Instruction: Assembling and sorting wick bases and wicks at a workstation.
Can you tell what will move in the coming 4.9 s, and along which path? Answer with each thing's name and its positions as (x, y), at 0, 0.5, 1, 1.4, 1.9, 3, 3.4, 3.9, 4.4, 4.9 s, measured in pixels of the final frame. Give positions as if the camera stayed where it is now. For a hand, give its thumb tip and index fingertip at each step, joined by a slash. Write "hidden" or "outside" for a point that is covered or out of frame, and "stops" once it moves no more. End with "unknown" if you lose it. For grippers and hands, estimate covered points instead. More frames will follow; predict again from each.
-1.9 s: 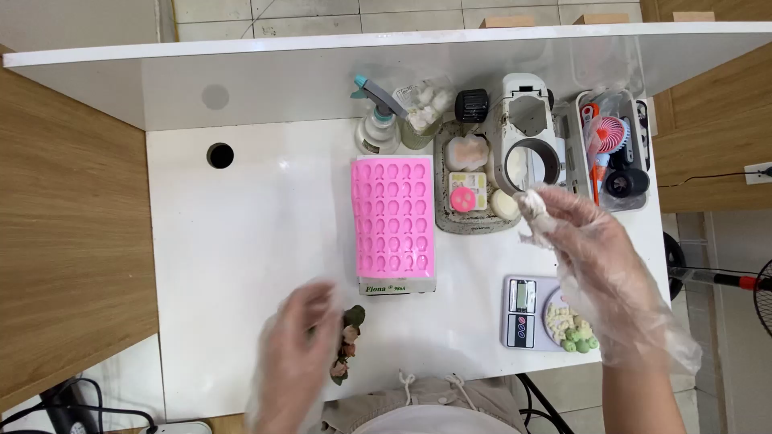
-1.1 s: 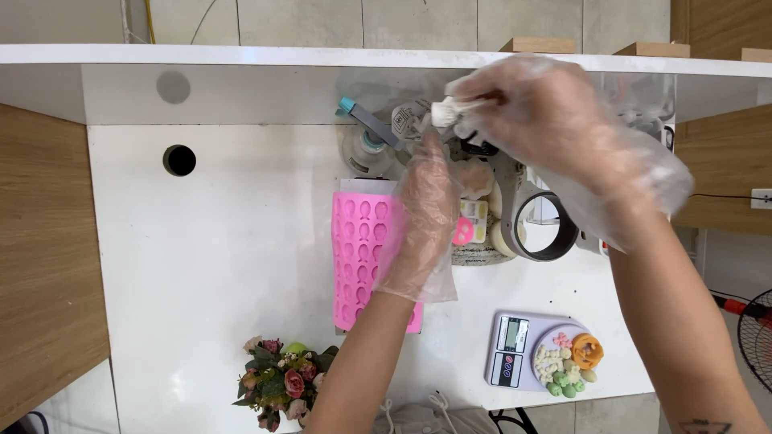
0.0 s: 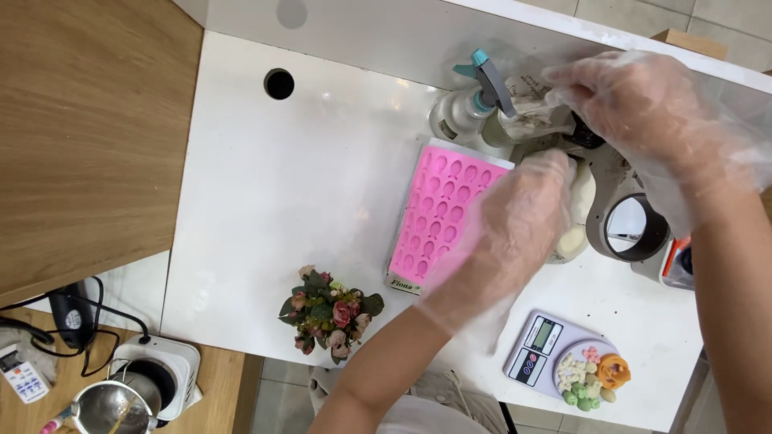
crumpled white tissue: (539, 108) (552, 79) stops
pink artificial flower bouquet: (329, 313) (329, 313) (329, 313) (329, 313) (295, 236) (242, 25) (238, 35) (233, 29) outside outside
right hand: (567, 98)/(556, 77) (500, 280)/(493, 252) (439, 354)/(446, 317) (366, 338)/(388, 322) (300, 262)/(309, 252) (361, 281)/(364, 273) (377, 284)/(380, 276) (380, 292)/(382, 284) (354, 298)/(357, 286) (306, 384)/(308, 371)

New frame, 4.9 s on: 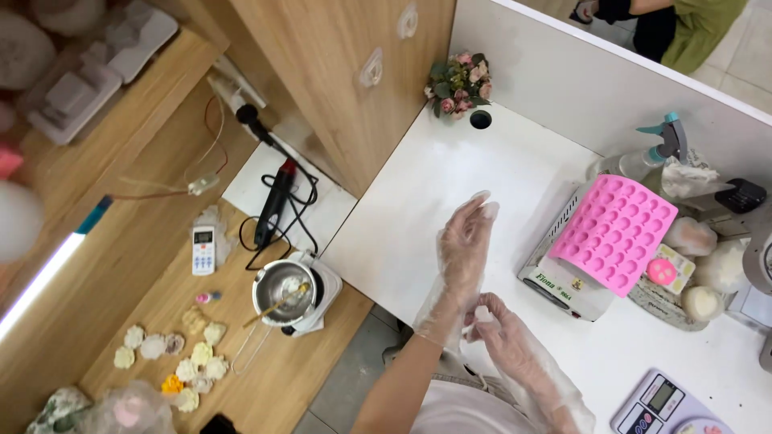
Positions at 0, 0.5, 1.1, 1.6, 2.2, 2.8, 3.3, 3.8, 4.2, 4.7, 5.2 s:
pink silicone mold: (614, 234) (614, 234) (614, 234) (614, 234) (614, 234) (662, 275) (575, 385) (581, 381) stops
white Fiona machine with perforated metal plate: (567, 280) (567, 280) (567, 280) (567, 280) (567, 280) (567, 280) (567, 280) (567, 280) (567, 280) (614, 240) (512, 277)
left hand: (493, 214)/(487, 199) (598, 297)/(579, 269) outside outside (591, 338)/(573, 344) (548, 286)/(536, 294) (540, 293)/(527, 300) (555, 317)/(539, 323) (616, 238)/(585, 239) (598, 221)/(560, 239) (494, 278)/(488, 290)
right hand: (479, 315)/(473, 313) (582, 413)/(582, 417) outside outside (700, 283)/(710, 298) (688, 299)/(686, 297) (588, 408)/(586, 415) (695, 422)/outside (737, 310)/(693, 310) (636, 274)/(633, 279) (586, 274)/(569, 282)

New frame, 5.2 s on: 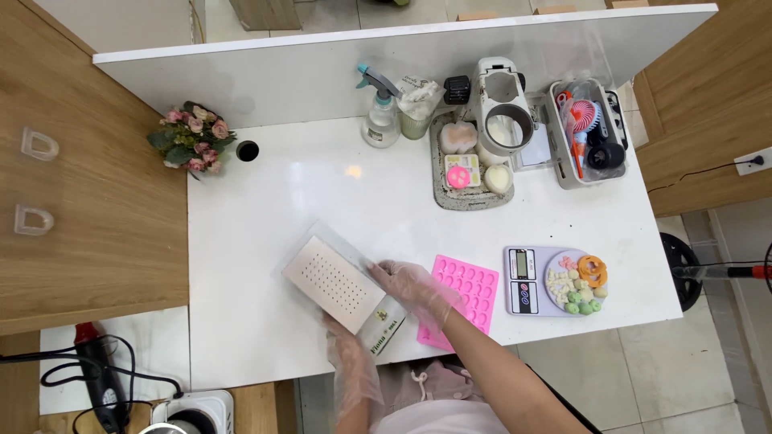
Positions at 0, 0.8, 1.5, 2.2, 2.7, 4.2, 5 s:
white Fiona machine with perforated metal plate: (345, 293) (334, 332) (335, 325) stops
white microscope stand with small molds on its base: (489, 135) (489, 135) (489, 135) (496, 128) (502, 140) (229, 213) (200, 219)
left hand: (327, 312)/(343, 313) (350, 345)/(377, 331) (404, 263)/(420, 267) (497, 107)/(481, 124) (504, 114)/(487, 133) (157, 206)/(194, 211) (147, 221)/(168, 216)
right hand: (372, 264)/(379, 267) (327, 311)/(327, 293) (512, 191)/(504, 200) (531, 85)/(520, 112) (547, 93)/(527, 122) (213, 189)/(202, 212) (168, 200)/(188, 185)

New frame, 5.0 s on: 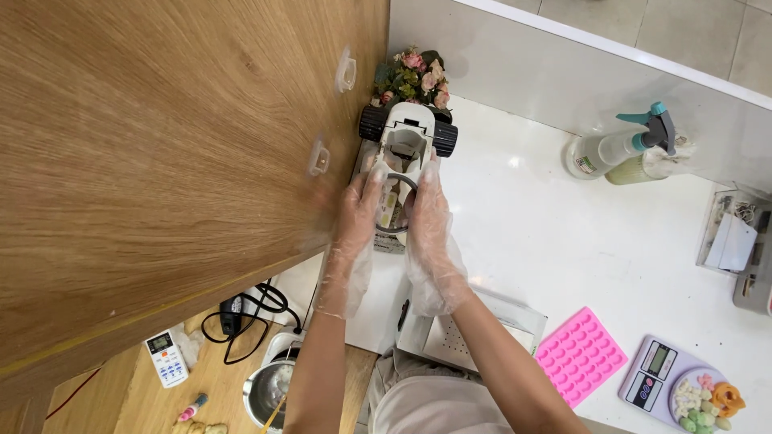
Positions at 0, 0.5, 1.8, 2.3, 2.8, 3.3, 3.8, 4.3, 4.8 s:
pink silicone mold: (578, 358) (578, 358) (578, 358) (578, 358) (578, 358) (578, 358) (578, 358) (578, 358) (593, 385)
left hand: (379, 175)/(388, 172) (368, 165)/(387, 178) (437, 372)/(438, 364) (485, 426)/(481, 416) (504, 398)/(496, 387) (570, 366)/(546, 354) (669, 402)/(637, 393) (632, 421)/(606, 397) (574, 367)/(569, 370)
right hand: (429, 173)/(431, 154) (430, 171)/(425, 153) (680, 383)/(634, 369) (732, 408)/(691, 397) outside/(658, 431) outside outside outside (634, 396)/(638, 358)

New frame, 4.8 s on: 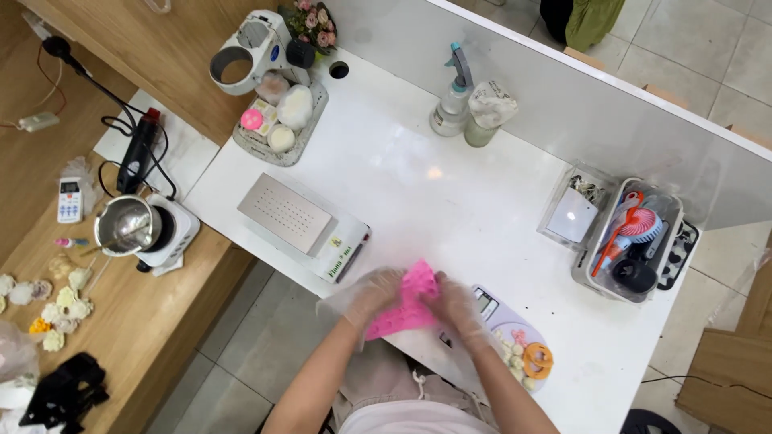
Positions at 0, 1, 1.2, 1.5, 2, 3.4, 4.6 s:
pink silicone mold: (408, 301) (310, 211) (306, 213) (327, 196) (328, 126) (342, 113) (342, 113)
white Fiona machine with perforated metal plate: (303, 225) (303, 225) (307, 223) (324, 207) (330, 152) (337, 172) (337, 172)
clear plastic box of wick bases: (574, 209) (574, 209) (574, 209) (574, 209) (574, 209) (559, 210) (418, 235)
small white sheet: (571, 216) (571, 216) (571, 216) (571, 216) (571, 216) (556, 217) (411, 240)
left hand: (392, 279)/(385, 279) (254, 163)/(255, 172) (269, 174)/(268, 187) (278, 196)/(284, 204) (299, 184)/(310, 189) (395, 246)/(402, 259) (403, 252)/(403, 240)
right hand: (420, 296)/(440, 271) (362, 236)/(366, 252) (363, 227)/(343, 250) (374, 178)/(363, 207) (345, 65)/(347, 92) (537, 236)/(525, 236) (401, 254)/(438, 234)

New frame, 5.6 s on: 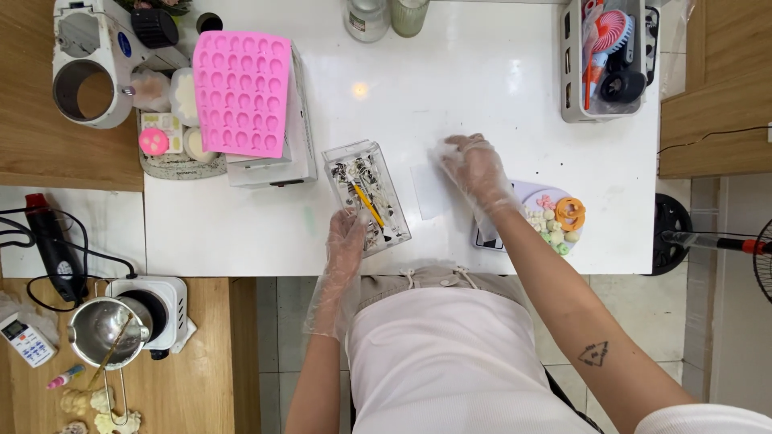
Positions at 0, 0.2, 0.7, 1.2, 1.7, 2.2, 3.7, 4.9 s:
clear plastic box of wick bases: (367, 198) (380, 189) (391, 177) (383, 179) (394, 171) (391, 170) (372, 167) (400, 157)
small white sheet: (432, 190) (434, 186) (438, 173) (438, 173) (438, 173) (438, 173) (438, 173) hidden
yellow craft tool: (367, 204) (382, 195) (402, 173) (472, 171) (453, 164) stops
thin black tool: (375, 215) (391, 209) (400, 201) (393, 201) (402, 189) (408, 191) (468, 174) hidden
left hand: (365, 217)/(354, 208) (376, 210)/(367, 201) (383, 199)/(379, 190) (375, 199)/(370, 190) (391, 198)/(384, 191) (390, 191)/(385, 186) (366, 187)/(365, 184) (395, 198)/(390, 186)
right hand: (439, 162)/(444, 145) (417, 178)/(423, 175) (404, 196)/(412, 207) (475, 186)/(481, 187) (405, 204)/(415, 203) (420, 201)/(425, 199) (459, 200)/(464, 191) (391, 173)/(402, 172)

